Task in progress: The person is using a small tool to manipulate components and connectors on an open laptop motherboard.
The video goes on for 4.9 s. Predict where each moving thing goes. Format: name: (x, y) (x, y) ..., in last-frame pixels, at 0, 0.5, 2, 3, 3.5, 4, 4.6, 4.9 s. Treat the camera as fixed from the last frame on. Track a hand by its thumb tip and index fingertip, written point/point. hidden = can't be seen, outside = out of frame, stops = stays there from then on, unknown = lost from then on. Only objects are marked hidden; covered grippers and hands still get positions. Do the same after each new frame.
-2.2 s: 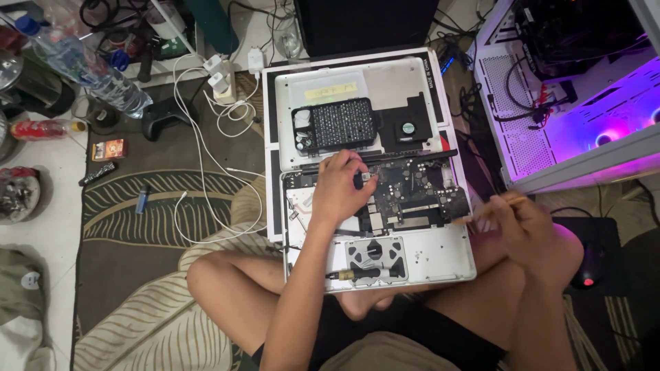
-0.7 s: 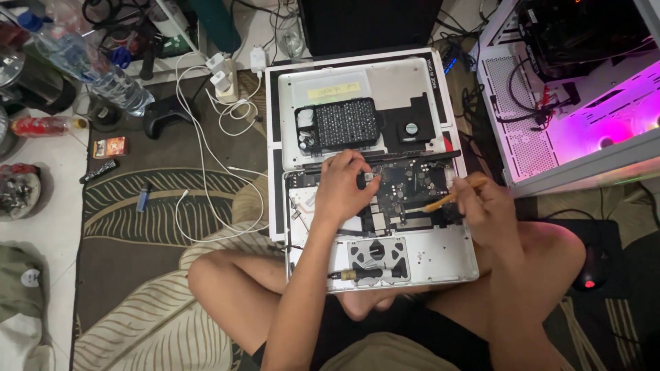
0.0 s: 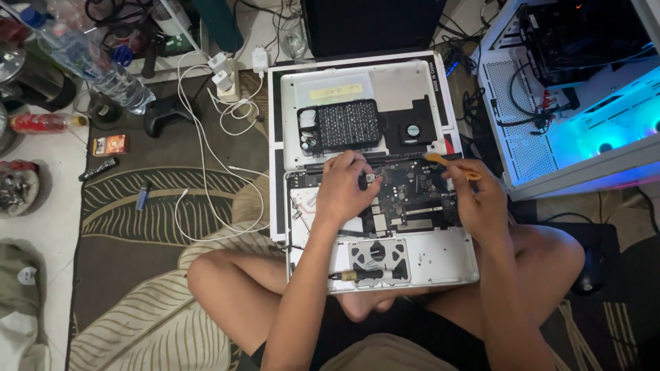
small orange-handled brush: (454, 168) (428, 191) (403, 183) (404, 197) (405, 197) (409, 203) (405, 197) (405, 194)
left hand: (380, 183)/(368, 178) (379, 184)/(368, 179) (371, 172)/(368, 178) (374, 174)/(368, 178) stops
right hand: (452, 170)/(446, 171) (429, 187)/(426, 200) (405, 176)/(401, 181) (405, 195)/(402, 206) (407, 198)/(403, 208) stops

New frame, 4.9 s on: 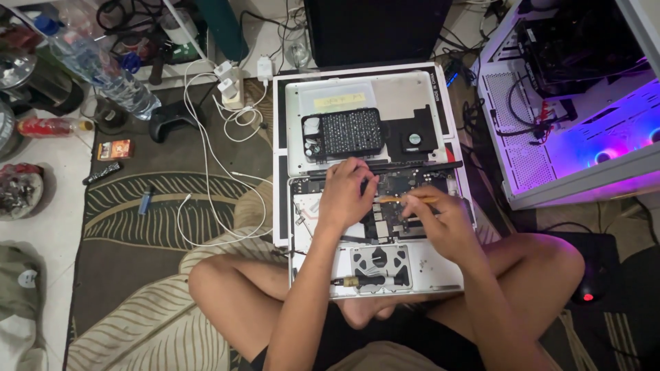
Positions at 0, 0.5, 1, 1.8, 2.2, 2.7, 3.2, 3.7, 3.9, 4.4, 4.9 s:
small orange-handled brush: (405, 199) (406, 204) (407, 211) (405, 191) (405, 183) (406, 184) (404, 193) (404, 191) (406, 182) (412, 181) (420, 179)
right hand: (410, 203)/(405, 216) (407, 203)/(405, 220) (407, 202)/(404, 217) (408, 185)/(403, 194) (407, 181)/(400, 189) (410, 180)/(402, 192) (405, 185)/(401, 196) (408, 182)/(402, 191) (408, 178)/(402, 184) (413, 175)/(407, 180) (423, 175)/(414, 182)

